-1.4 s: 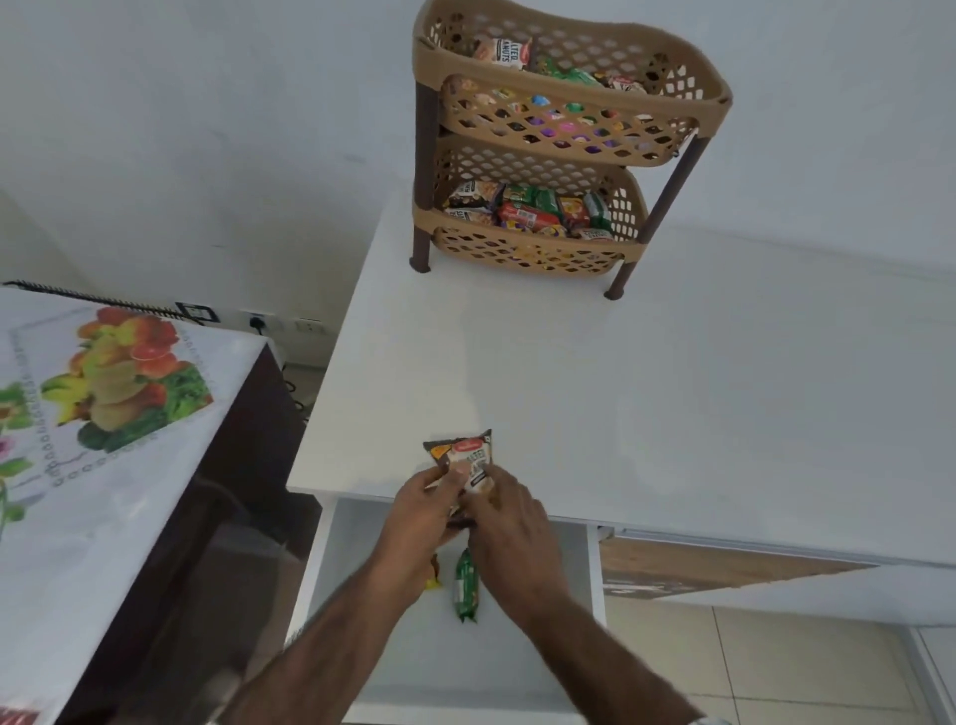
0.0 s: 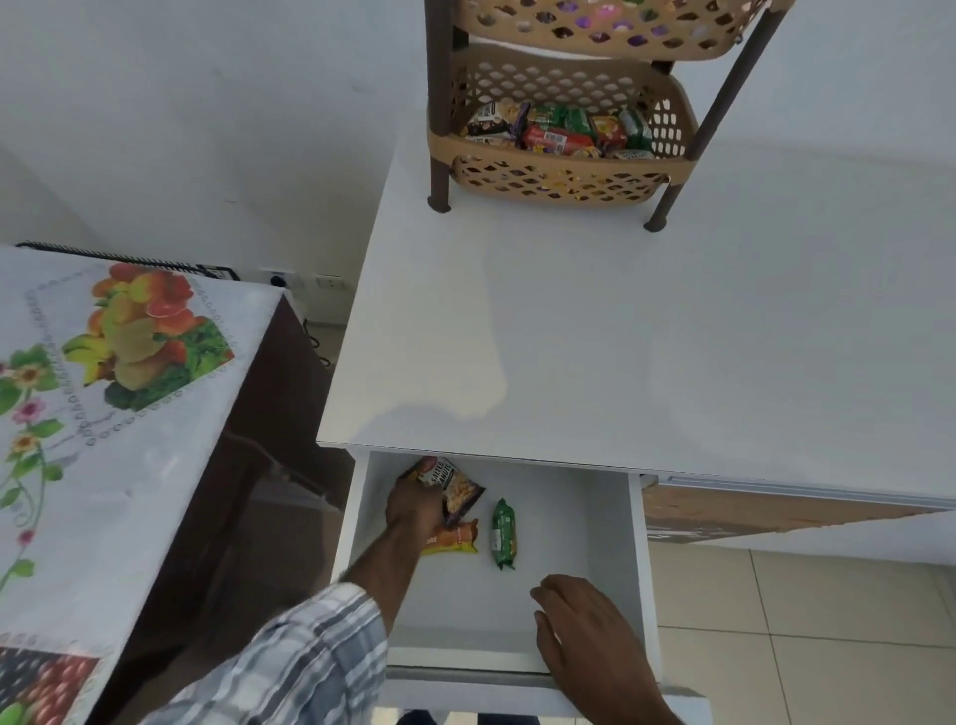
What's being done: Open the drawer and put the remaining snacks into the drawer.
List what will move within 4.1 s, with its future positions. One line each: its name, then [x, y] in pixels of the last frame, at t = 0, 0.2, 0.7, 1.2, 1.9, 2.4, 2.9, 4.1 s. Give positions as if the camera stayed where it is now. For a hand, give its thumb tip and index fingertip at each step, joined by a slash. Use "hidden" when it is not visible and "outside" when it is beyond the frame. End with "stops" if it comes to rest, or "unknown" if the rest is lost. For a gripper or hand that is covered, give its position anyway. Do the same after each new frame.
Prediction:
white drawer: [500, 583] [500, 583] [498, 602] [501, 606] [486, 560] [484, 529] [509, 495] [509, 478]
left hand: [438, 492]/[430, 486] [435, 550]/[425, 533] [434, 674]/[404, 580] [438, 662]/[405, 569] [442, 640]/[415, 514] [434, 580]/[415, 457] [450, 520]/[439, 410] [455, 457]/[434, 377]
right hand: [539, 632]/[531, 608] [544, 622]/[541, 602] [538, 677]/[555, 582] outside/[574, 596] [543, 637]/[581, 536] [550, 581]/[589, 468] [576, 527]/[591, 437] [579, 473]/[588, 406]

